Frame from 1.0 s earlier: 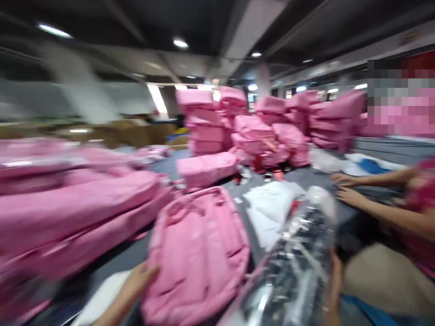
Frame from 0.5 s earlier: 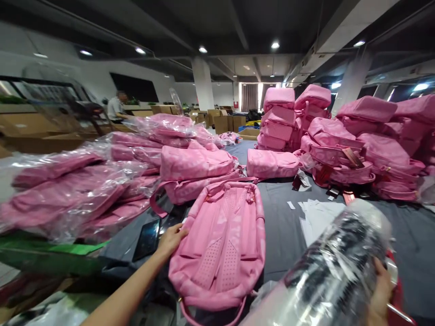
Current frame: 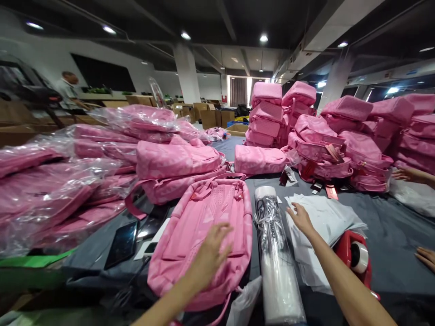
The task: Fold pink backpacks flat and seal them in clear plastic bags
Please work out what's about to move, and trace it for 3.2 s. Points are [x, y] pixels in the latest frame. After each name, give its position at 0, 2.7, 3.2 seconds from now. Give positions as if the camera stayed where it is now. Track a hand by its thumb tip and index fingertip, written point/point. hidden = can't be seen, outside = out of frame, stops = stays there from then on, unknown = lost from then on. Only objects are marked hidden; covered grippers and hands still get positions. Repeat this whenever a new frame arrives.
left hand: [228, 240]/[234, 228] outside outside
right hand: [284, 206]/[287, 205] outside outside

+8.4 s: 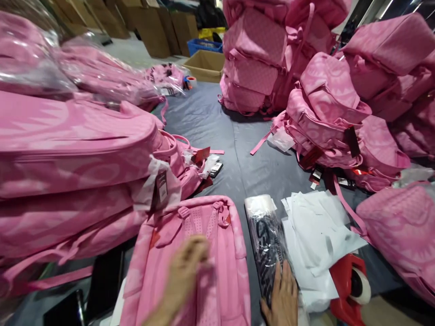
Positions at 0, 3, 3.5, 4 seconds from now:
bundle of printed clear plastic bags: [269, 249] hidden hidden [223, 220]

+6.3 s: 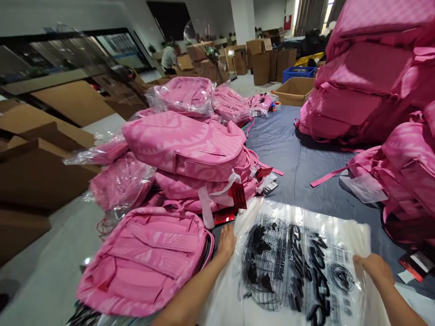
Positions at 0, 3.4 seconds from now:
bundle of printed clear plastic bags: [296, 270] [302, 189]
left hand: [233, 239]/[234, 229] [317, 228]/[322, 231]

